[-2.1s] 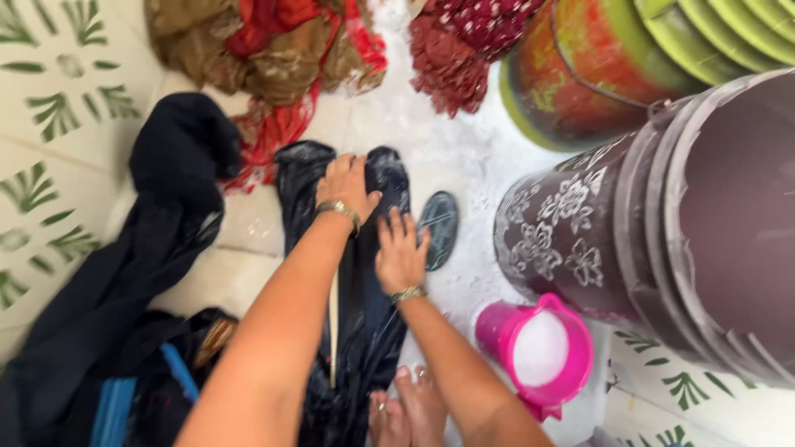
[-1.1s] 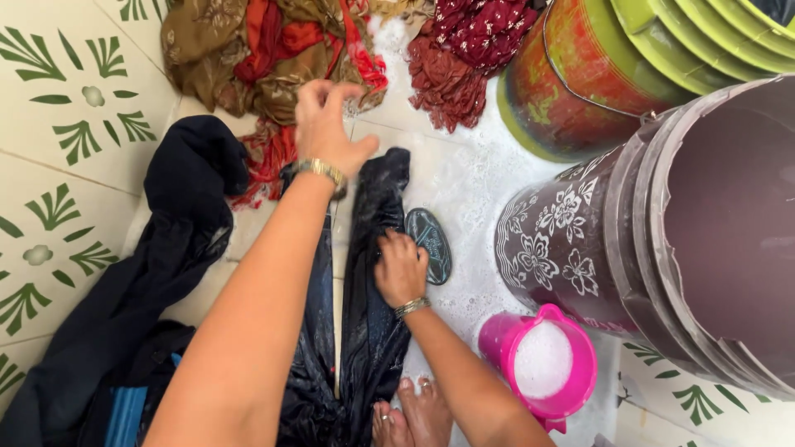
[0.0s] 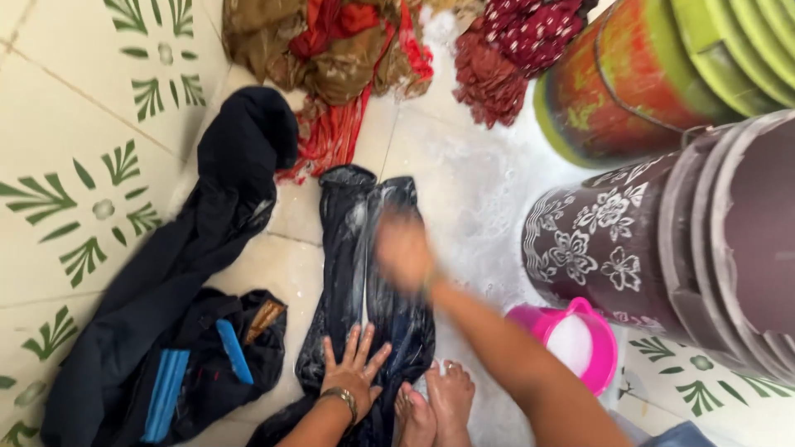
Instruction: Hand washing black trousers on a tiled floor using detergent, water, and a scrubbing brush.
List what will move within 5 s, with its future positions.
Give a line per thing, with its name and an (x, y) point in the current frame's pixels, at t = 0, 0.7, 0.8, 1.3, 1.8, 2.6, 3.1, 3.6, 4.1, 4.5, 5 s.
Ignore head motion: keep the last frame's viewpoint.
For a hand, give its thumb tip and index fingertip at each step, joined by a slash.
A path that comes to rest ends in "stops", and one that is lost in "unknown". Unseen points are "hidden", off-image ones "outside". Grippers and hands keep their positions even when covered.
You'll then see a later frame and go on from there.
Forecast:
wet black trousers: (369, 310) (371, 307) (371, 305) (380, 319) (381, 331) (378, 312) (374, 318) (357, 343) (317, 405) (334, 397) outside
oval dark scrubbing brush: (393, 230) (435, 199) (445, 221) (450, 222) (427, 218) (388, 211) (367, 222) (431, 222) stops
blue detergent bar: (234, 351) (234, 351) (234, 351) (234, 351) (234, 351) (234, 351) (234, 351) (234, 351) (234, 351) (219, 326) outside
left hand: (380, 386)/(387, 341) (365, 332)/(347, 305) (350, 280)/(317, 268) (344, 202)/(321, 171) (378, 388)/(373, 332) (382, 386)/(378, 332) (385, 389)/(379, 327) (328, 411)/(303, 358) (261, 335)/(276, 331) (281, 341)/(288, 340) (208, 362)/(236, 340)
right hand: (379, 256)/(375, 231) (419, 212)/(432, 187) (426, 230)/(439, 206) (429, 239)/(445, 215) (351, 284)/(341, 257) (363, 252)/(356, 225) (356, 241)/(357, 214) (322, 259)/(328, 242) (163, 348)/(193, 335) (214, 322)/(224, 301) (165, 427)/(141, 379)

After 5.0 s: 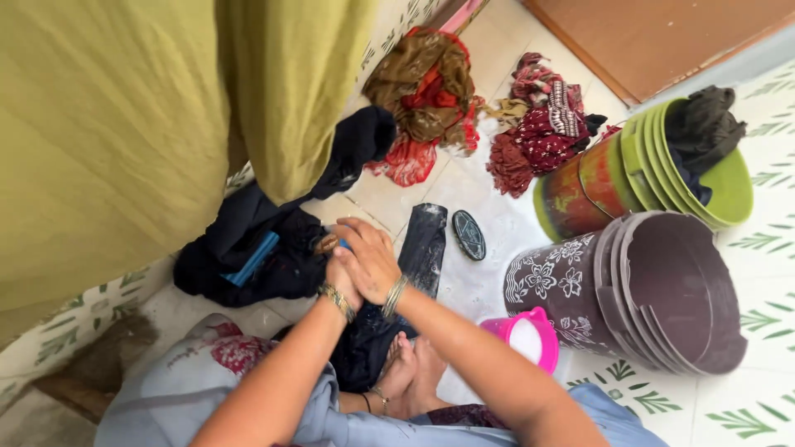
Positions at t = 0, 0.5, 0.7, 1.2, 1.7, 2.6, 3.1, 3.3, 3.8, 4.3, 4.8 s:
wet black trousers: (379, 329) (381, 337) (383, 340) (380, 323) (387, 318) (386, 341) (390, 335) (383, 329) (380, 333) (368, 340) (374, 346)
blue detergent bar: (344, 245) (400, 314) (389, 308) (388, 277) (297, 267) stops
left hand: (351, 238)/(367, 235) (376, 251)/(390, 251) (383, 251)/(399, 254) (383, 253)/(398, 261) (376, 273)/(383, 262) (376, 244)/(393, 248) (383, 254)/(397, 258) (371, 253)/(384, 259) (394, 243)/(409, 245) (384, 240)/(398, 247) (384, 242)/(399, 249)
right hand: (348, 244)/(349, 214) (387, 241)/(374, 229) (382, 244)/(375, 227) (378, 224)/(369, 219) (377, 225)/(369, 241) (379, 245)/(383, 254) (366, 257)/(367, 252) (377, 245)/(381, 247) (355, 261)/(356, 257) (336, 280)/(361, 285) (387, 235)/(394, 241)

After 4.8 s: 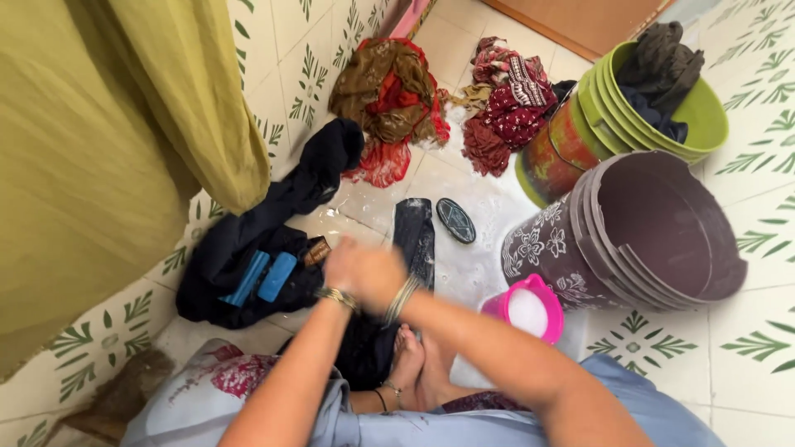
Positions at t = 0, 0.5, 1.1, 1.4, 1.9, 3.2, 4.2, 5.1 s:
wet black trousers: (370, 335) (378, 324) (368, 340) (367, 334) (365, 337) (379, 308) (379, 306) (376, 334)
pink plastic mug: (524, 313) (524, 313) (524, 313) (524, 313) (524, 313) (524, 313) (469, 279) (474, 269)
left hand: (361, 238)/(377, 241) (360, 241)/(371, 239) (335, 240)/(342, 245) (357, 241)/(369, 239) (337, 234)/(343, 240) (356, 228)/(372, 252) (340, 241)/(351, 241) (349, 241)/(363, 239)
right hand: (359, 229)/(367, 233) (356, 245)/(359, 244) (356, 233)/(361, 229) (355, 236)/(361, 233) (323, 284)/(318, 275) (427, 206)/(426, 203) (478, 263)/(466, 257) (357, 244)/(366, 248)

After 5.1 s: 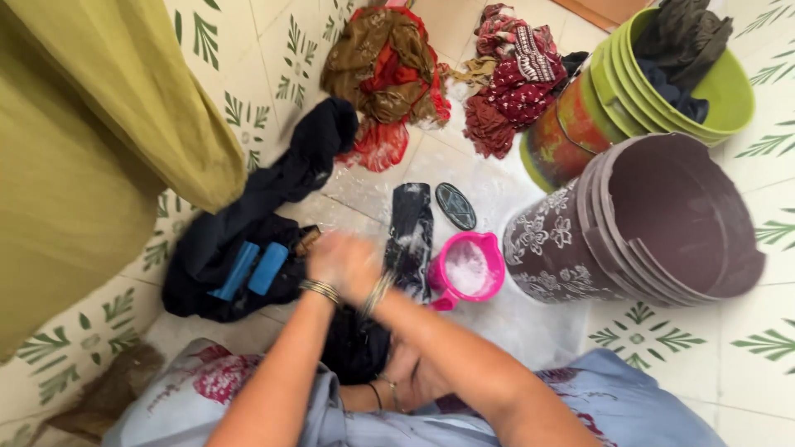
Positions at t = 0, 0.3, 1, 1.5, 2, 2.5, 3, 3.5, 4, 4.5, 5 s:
wet black trousers: (363, 335) (358, 335) (357, 335) (365, 313) (369, 286) (369, 282) (364, 306) (362, 315) (362, 283) (367, 302) (369, 302)
blue detergent bar: (268, 268) (268, 268) (268, 268) (268, 268) (268, 268) (268, 268) (268, 268) (268, 268) (267, 268) (312, 190) (305, 177)
left hand: (335, 238)/(350, 235) (329, 239)/(346, 247) (339, 246)/(350, 250) (339, 240)/(353, 239) (339, 231)/(319, 211) (353, 230)/(346, 224) (367, 237)/(360, 216) (339, 236)/(349, 247) (353, 245)/(359, 242) (332, 236)/(350, 234) (342, 238)/(360, 242)
right hand: (342, 242)/(352, 246) (334, 254)/(335, 245) (313, 266)/(307, 258) (349, 217)/(351, 222) (393, 202)/(408, 201) (382, 232)/(380, 209) (368, 261)/(364, 232) (353, 280)/(355, 266) (287, 278)/(257, 269) (313, 220)/(305, 196) (321, 189)/(334, 182)

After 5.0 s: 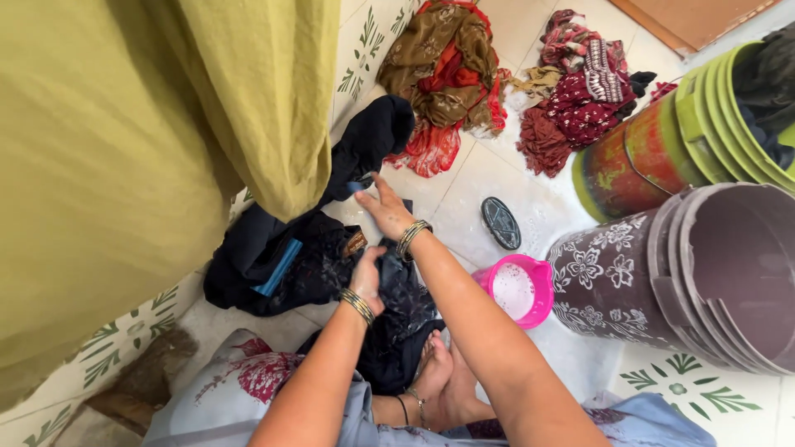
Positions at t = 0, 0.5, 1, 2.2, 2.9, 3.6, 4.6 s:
wet black trousers: (400, 317) (387, 336) (380, 334) (397, 328) (392, 338) (393, 333) (393, 294)
blue detergent bar: (358, 186) (328, 217) stops
pink plastic mug: (514, 291) (514, 291) (514, 291) (514, 291) (514, 291) (514, 291) (532, 331)
left hand: (382, 248)/(398, 253) (387, 239)/(398, 246) (386, 238)/(396, 236) (394, 245)/(409, 255) (396, 244)/(402, 248) (404, 245)/(415, 256) (384, 256)/(364, 244)
right hand: (368, 196)/(378, 188) (390, 241)/(388, 244) (381, 254)/(379, 239) (405, 235)/(410, 231) (392, 247)/(398, 242) (403, 250)/(411, 244) (499, 286)/(505, 272)

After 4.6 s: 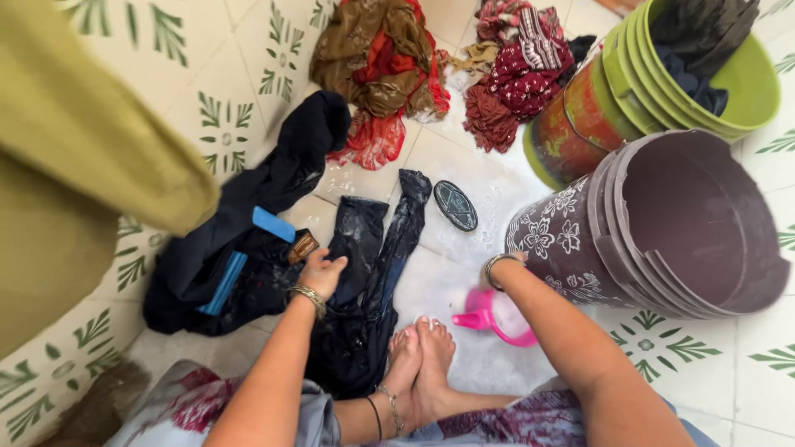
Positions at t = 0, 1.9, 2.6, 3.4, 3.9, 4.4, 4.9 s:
wet black trousers: (360, 298) (386, 254) (385, 247) (385, 263) (378, 290) (379, 287) (382, 269)
oval dark scrubbing brush: (455, 205) (419, 183) (422, 192) (386, 259) (364, 225) (422, 190) (462, 176)
pink plastic mug: (503, 315) (527, 259) stops
left hand: (344, 261)/(324, 252) (366, 380)/(393, 322) (376, 375)/(393, 318) (359, 364)/(364, 347) (372, 349)/(370, 337) (375, 344)/(371, 335) (372, 341)/(371, 331)
right hand: (468, 272)/(473, 256) (410, 216)/(404, 187) (394, 229)/(383, 209) (383, 286)/(364, 275) (353, 248)/(342, 229) (426, 217)/(405, 193) (450, 196)/(459, 167)

